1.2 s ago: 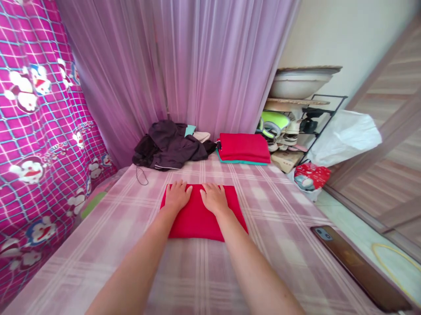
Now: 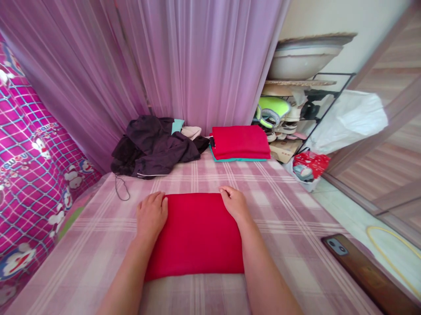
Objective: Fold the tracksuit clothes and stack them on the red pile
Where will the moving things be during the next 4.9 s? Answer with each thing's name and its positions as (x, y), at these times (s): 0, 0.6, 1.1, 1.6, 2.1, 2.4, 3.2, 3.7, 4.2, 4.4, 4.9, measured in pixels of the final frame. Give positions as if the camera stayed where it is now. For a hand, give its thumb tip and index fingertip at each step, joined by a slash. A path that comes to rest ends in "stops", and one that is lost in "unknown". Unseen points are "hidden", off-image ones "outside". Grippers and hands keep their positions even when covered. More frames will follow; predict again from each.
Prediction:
left hand: (167, 197)/(168, 193) (184, 202)/(185, 194) (180, 200)/(181, 194) (181, 201)/(181, 195) (190, 204)/(191, 195) (197, 208)/(199, 197) (171, 216)/(172, 203) (167, 216)/(166, 202) (151, 225)/(153, 216) (150, 225)/(148, 221) (149, 234)/(146, 236)
right hand: (221, 189)/(216, 188) (202, 195)/(199, 195) (217, 192)/(212, 196) (192, 201)/(189, 195) (203, 200)/(201, 195) (205, 200)/(202, 196) (205, 201)/(201, 196) (225, 210)/(219, 201) (237, 220)/(237, 218) (237, 220)/(236, 222) (237, 221)/(237, 224)

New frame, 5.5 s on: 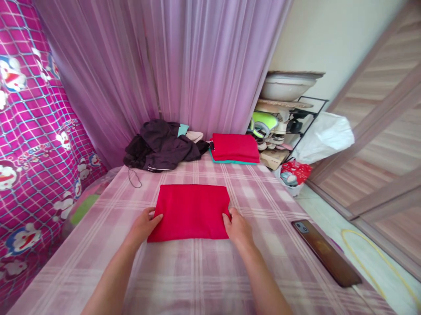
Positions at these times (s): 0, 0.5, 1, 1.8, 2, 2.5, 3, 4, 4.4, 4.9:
folded red garment: (192, 212) (201, 176) (234, 138) stops
dark tracksuit jacket with teal panels: (167, 145) (167, 145) (167, 145) (167, 145) (167, 145) (167, 145) (171, 144) (165, 161) (166, 164) (179, 171)
left hand: (164, 214)/(162, 213) (186, 172)/(185, 167) (216, 140)/(210, 136) (187, 172)/(185, 169) (187, 173)/(186, 170) (174, 168)/(167, 156) (177, 182)/(179, 180) (197, 229)/(205, 226) (209, 239)/(212, 239) (194, 223)/(200, 218)
right hand: (226, 215)/(227, 216) (226, 172)/(227, 172) (255, 137)/(262, 133) (222, 169)/(222, 159) (219, 182)/(217, 176) (220, 185)/(217, 181) (220, 184)/(216, 182) (209, 198)/(205, 200) (210, 206)/(205, 210) (247, 203)/(242, 204)

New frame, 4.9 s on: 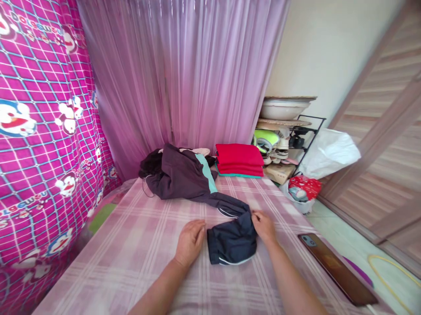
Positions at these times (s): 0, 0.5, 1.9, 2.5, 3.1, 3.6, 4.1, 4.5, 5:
dark tracksuit jacket with teal panels: (188, 181) (188, 180) (185, 195) (184, 193) (181, 197) (188, 206) (191, 207) (190, 208) (186, 205)
left hand: (202, 230)/(208, 226) (174, 199)/(173, 192) (171, 217)/(172, 215) (169, 215)/(170, 210) (161, 213)/(159, 204) (194, 196)/(192, 184) (211, 193)/(212, 192) (176, 188)/(174, 185) unknown
right hand: (253, 214)/(248, 215) (256, 209)/(255, 211) (252, 215)/(250, 215) (226, 181)/(222, 174) (201, 198)/(195, 195) (211, 231)/(204, 235) (209, 230)/(201, 232) (227, 211)/(224, 211) (232, 212)/(228, 211)

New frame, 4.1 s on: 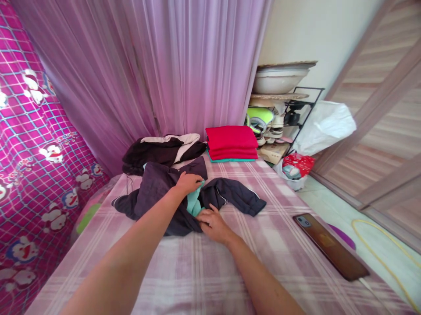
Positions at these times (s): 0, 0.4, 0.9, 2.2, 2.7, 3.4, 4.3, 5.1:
dark tracksuit jacket with teal panels: (181, 201) (179, 203) (174, 201) (171, 207) (175, 208) (185, 199) (187, 189) (185, 193)
left hand: (202, 184)/(203, 183) (160, 183)/(160, 180) unknown
right hand: (202, 224)/(193, 226) (220, 202)/(216, 201) (225, 202)/(221, 201) (182, 180)/(181, 175) (201, 169)/(200, 171) (228, 169)/(231, 161) (229, 175)/(229, 165) (234, 185)/(231, 184)

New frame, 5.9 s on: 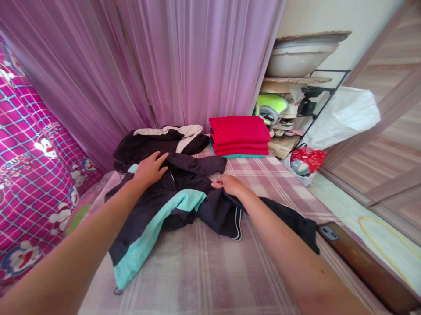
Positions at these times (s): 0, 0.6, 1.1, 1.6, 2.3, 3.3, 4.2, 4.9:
dark tracksuit jacket with teal panels: (176, 199) (198, 207) (198, 209) (199, 209) (187, 203) (186, 207) stops
left hand: (165, 167)/(167, 153) (177, 157)/(176, 158) (171, 182)/(171, 171) (169, 190)/(170, 193) (166, 166)/(162, 156) (167, 210)/(163, 199) (166, 214)/(161, 203) (165, 214)/(162, 203)
right hand: (213, 185)/(216, 189) (268, 187)/(267, 192) (271, 186)/(269, 188) (263, 197)/(260, 196) (234, 183)/(234, 181) (220, 171)/(221, 164) (222, 112)/(221, 107) (226, 179)/(229, 181)

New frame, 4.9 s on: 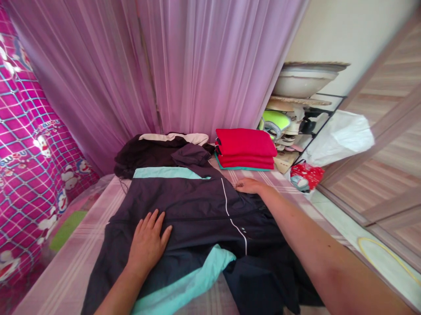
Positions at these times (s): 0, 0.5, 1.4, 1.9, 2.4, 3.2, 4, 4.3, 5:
dark tracksuit jacket with teal panels: (192, 220) (192, 219) (191, 217) (191, 215) (189, 209) (192, 217) (193, 233) stops
left hand: (169, 227)/(165, 213) (170, 225)/(166, 211) (175, 229)/(173, 222) (167, 250)/(167, 229) (165, 256)/(167, 238) outside/(167, 287) outside (114, 310)/(120, 307) (171, 246)/(167, 225)
right hand: (233, 192)/(236, 194) (248, 184)/(251, 183) (282, 215)/(275, 217) (297, 253)/(294, 246) unknown

